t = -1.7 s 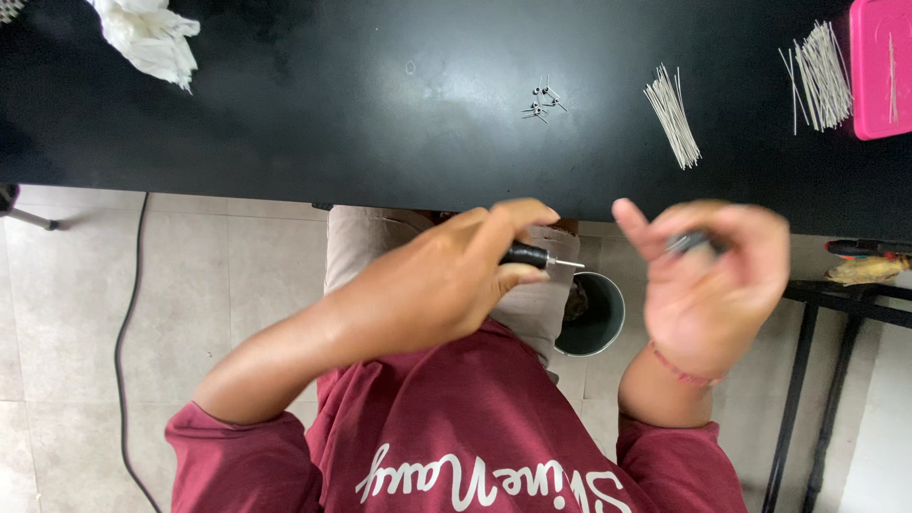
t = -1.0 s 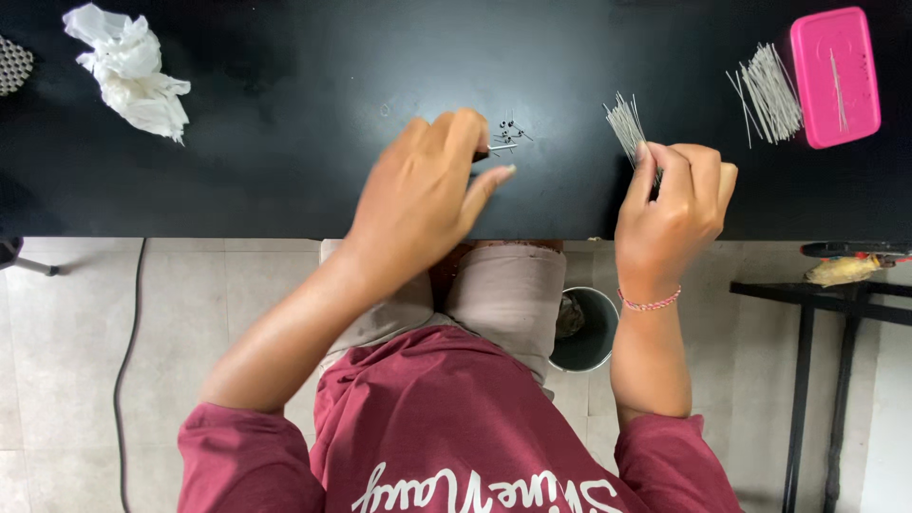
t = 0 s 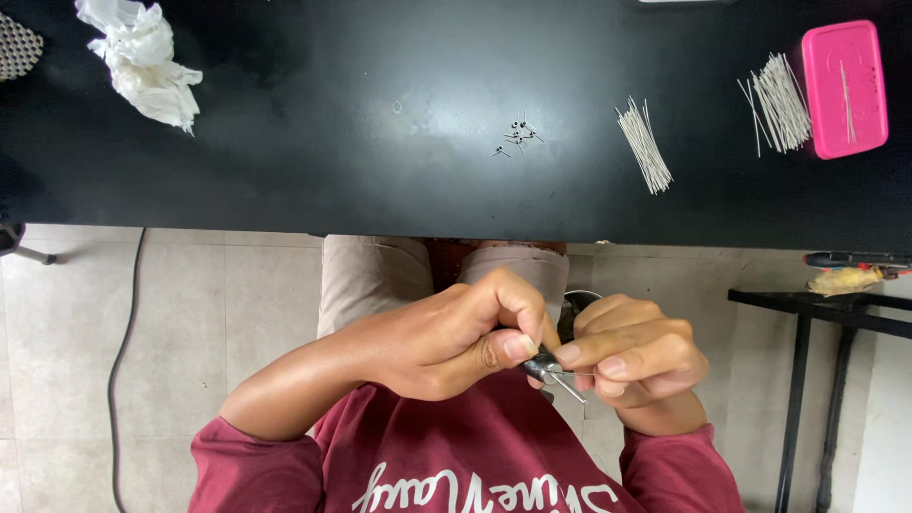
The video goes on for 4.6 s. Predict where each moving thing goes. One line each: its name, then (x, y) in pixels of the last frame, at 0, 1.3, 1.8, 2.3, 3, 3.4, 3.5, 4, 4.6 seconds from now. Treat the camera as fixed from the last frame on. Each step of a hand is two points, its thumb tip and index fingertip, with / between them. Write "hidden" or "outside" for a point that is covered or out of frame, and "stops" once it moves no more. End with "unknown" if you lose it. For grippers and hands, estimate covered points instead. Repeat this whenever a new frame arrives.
black-handled tool with metal rod: (540, 365) (536, 304) (533, 302) (516, 289) (495, 271) (502, 279) (502, 280) stops
short black winding tool: hidden (610, 307) (596, 306) (579, 305) (580, 315) (577, 317) (579, 324) (585, 321) (576, 330)
thin silver wire: (576, 373) (572, 257) (561, 252) (566, 270) (572, 293) (565, 291) (566, 299) (571, 329) hidden
left hand: (525, 342)/(529, 334) (546, 320)/(558, 298) (538, 313)/(550, 294) (551, 294)/(555, 282) (527, 272)/(550, 284) (533, 284)/(526, 311) (566, 304)/(542, 307) (555, 297)/(554, 291) (539, 290)/(540, 305)
right hand: (608, 378)/(609, 367) (618, 316)/(630, 296) (584, 327)/(613, 310) (587, 255)/(573, 311) (564, 331)/(590, 302) (603, 292)/(583, 263) (602, 296)/(568, 276) (601, 325)/(553, 260) (597, 312)/(567, 283)

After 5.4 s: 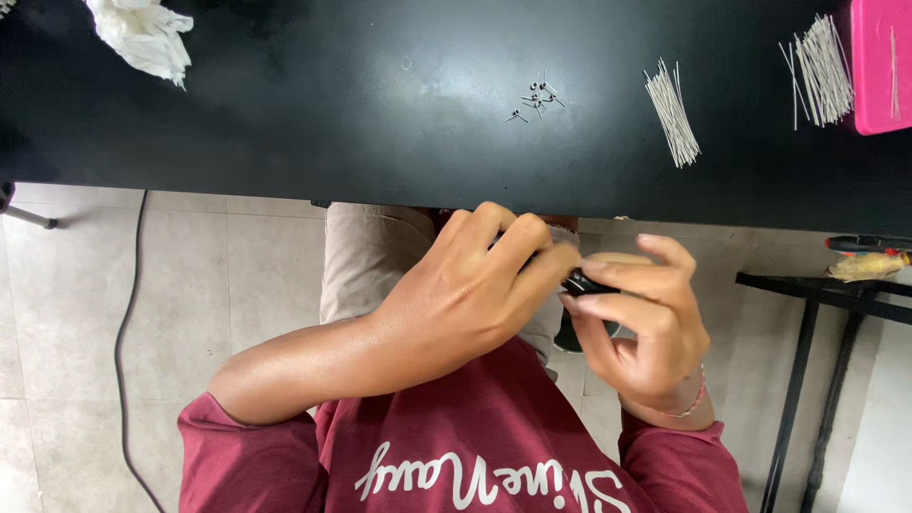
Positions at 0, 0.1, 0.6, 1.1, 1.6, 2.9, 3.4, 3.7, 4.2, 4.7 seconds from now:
black-handled tool with metal rod: (499, 239) (499, 240) (505, 248) (531, 261) (506, 250) (518, 165) (507, 135) (553, 172) (556, 336) (560, 343)
short black winding tool: (587, 284) (590, 279) (597, 295) (594, 287) (589, 295) hidden hidden (669, 273) hidden hidden
thin silver wire: hidden hidden hidden hidden hidden hidden hidden (602, 239) (607, 337) (598, 354)
left hand: (529, 247)/(552, 257) (556, 262)/(540, 269) (554, 255)/(552, 270) (547, 262)/(563, 259) (550, 261)/(552, 277) (528, 195)/(502, 156) (533, 156)/(504, 129) (568, 218)/(573, 221) (537, 317)/(541, 306) (540, 329)/(547, 322)
right hand: (572, 290)/(592, 293) (575, 292)/(616, 263) (604, 280)/(578, 239) (609, 315)/(594, 245) (627, 273)/(604, 231) (673, 147)/(674, 128) (698, 115)/(690, 133) (619, 241)/(622, 252) (657, 340)/(647, 323) (636, 366)/(632, 351)

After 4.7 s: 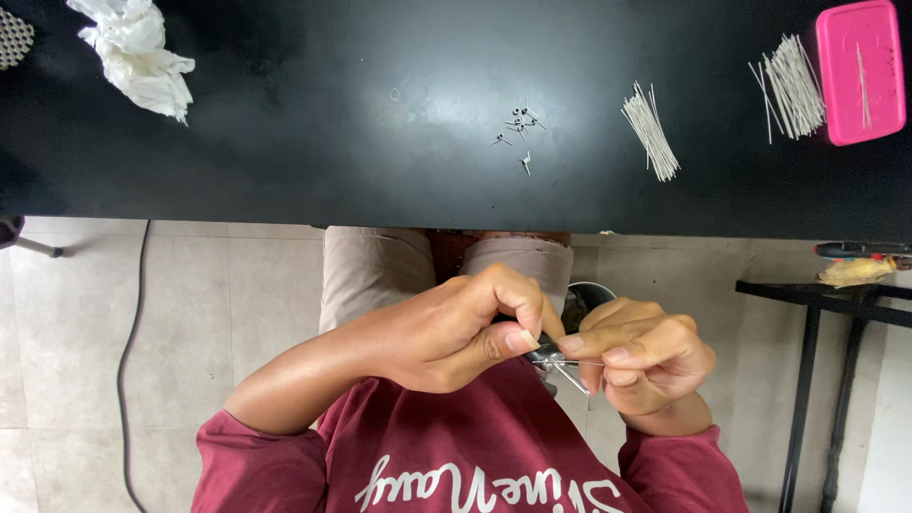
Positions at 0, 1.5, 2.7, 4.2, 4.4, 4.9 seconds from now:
black-handled tool with metal rod: (543, 352) (538, 302) (536, 304) (511, 276) (505, 273) (522, 282)
short black winding tool: hidden (623, 278) (602, 310) (589, 327) (581, 312) (583, 307)
thin silver wire: (581, 362) (576, 246) (573, 258) hidden hidden hidden
left hand: (524, 338)/(531, 333) (545, 314)/(564, 287) (554, 316)/(573, 302) (546, 279)/(560, 298) (536, 275)/(545, 292) (527, 270)/(548, 278)
right hand: (620, 372)/(616, 359) (645, 294)/(643, 264) (582, 322)/(601, 296) (615, 306)/(578, 281) (587, 324)/(575, 277) (564, 314)/(581, 311)

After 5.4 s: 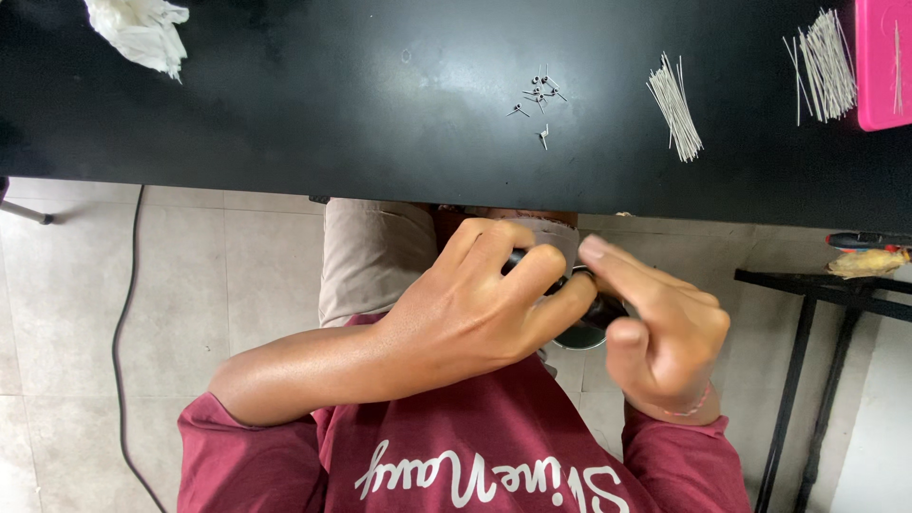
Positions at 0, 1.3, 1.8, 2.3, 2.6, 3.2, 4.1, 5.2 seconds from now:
black-handled tool with metal rod: (516, 261) (504, 253) (502, 254) (500, 256) (516, 273) (537, 230) (564, 173) (559, 334)
short black winding tool: (607, 306) (600, 297) (585, 288) (597, 301) (599, 293) hidden hidden hidden
thin silver wire: hidden hidden hidden hidden (578, 288) (565, 208) (549, 117) (549, 117)
thin silver wire: hidden hidden hidden hidden hidden hidden (610, 242) (618, 345)
left hand: (563, 267)/(557, 283) (537, 255)/(554, 276) (528, 256)/(553, 264) (559, 268)/(552, 276) (569, 300)/(566, 300) (526, 190)/(510, 166) (573, 217)/(575, 223) (546, 316)/(542, 316)
right hand: (618, 315)/(585, 261) (589, 297)/(573, 243) (572, 300)/(589, 303) (610, 286)/(580, 257) (632, 258)/(566, 217) (691, 156)/(682, 137) (633, 253)/(637, 250) (629, 334)/(648, 348)

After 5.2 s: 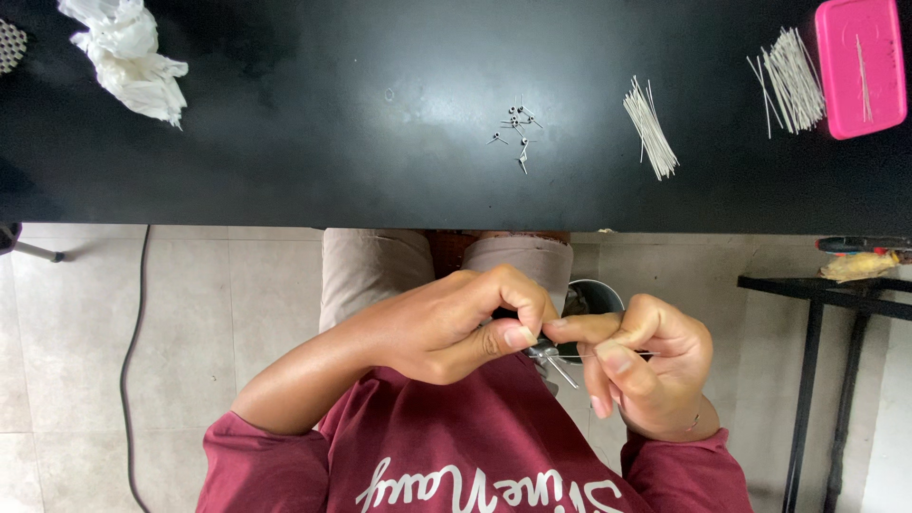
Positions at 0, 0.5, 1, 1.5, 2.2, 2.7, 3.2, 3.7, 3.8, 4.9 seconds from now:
black-handled tool with metal rod: (539, 348) (544, 343) (523, 286) (532, 303) (511, 286) (516, 278) (526, 286) (509, 280) stops
short black winding tool: hidden hidden (608, 242) (602, 309) (579, 300) (577, 304) (574, 308) (567, 308) stops
thin silver wire: (598, 356) (575, 351) (561, 253) (570, 254) (575, 267) (579, 275) (548, 284) (573, 303) (572, 301) hidden
left hand: (526, 331)/(524, 331) (533, 346)/(542, 342) (531, 305)/(558, 274) (542, 313)/(558, 288) (554, 294)/(558, 280) (528, 271)/(555, 273) (525, 270)/(528, 294) (532, 274)/(542, 279) (531, 272)/(543, 279) (555, 285)/(541, 285)
right hand: (612, 345)/(632, 358) (600, 353)/(616, 365) (629, 263)/(621, 250) (599, 316)/(607, 300) (571, 251)/(578, 323) (563, 322)/(582, 294) (602, 272)/(572, 241) (577, 292)/(542, 240) (590, 303)/(545, 244) (583, 294)/(538, 231)

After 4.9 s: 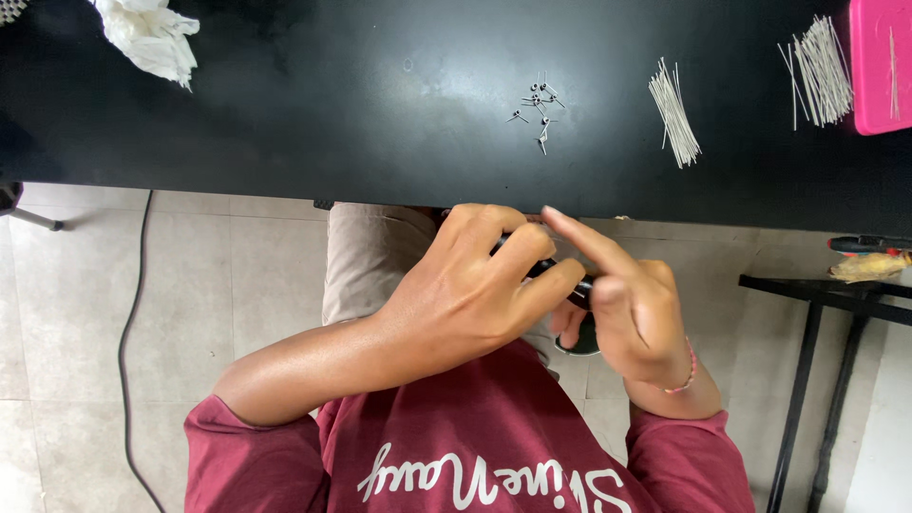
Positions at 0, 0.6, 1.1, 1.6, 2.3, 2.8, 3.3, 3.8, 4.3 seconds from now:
black-handled tool with metal rod: (524, 259) (506, 246) (519, 260) (546, 271) (545, 268) (544, 266) (544, 186) (543, 114) (541, 136)
short black winding tool: (581, 291) (584, 291) (582, 294) (577, 281) (594, 286) (607, 279) hidden hidden hidden
left hand: (575, 270)/(561, 269) (530, 251)/(523, 291) (543, 255)/(558, 266) (517, 253)/(538, 263) (553, 263)/(572, 255) (556, 287)/(562, 239) (532, 149)/(494, 93) (558, 146)/(555, 105) (555, 165)/(555, 128)
right hand: (604, 280)/(557, 215) (623, 263)/(609, 223) (583, 289)/(564, 230) (567, 289)/(585, 290) (584, 285)/(573, 227) (605, 289)/(614, 227) (666, 129)/(683, 125) (683, 122)/(677, 139) (696, 113)/(690, 124)

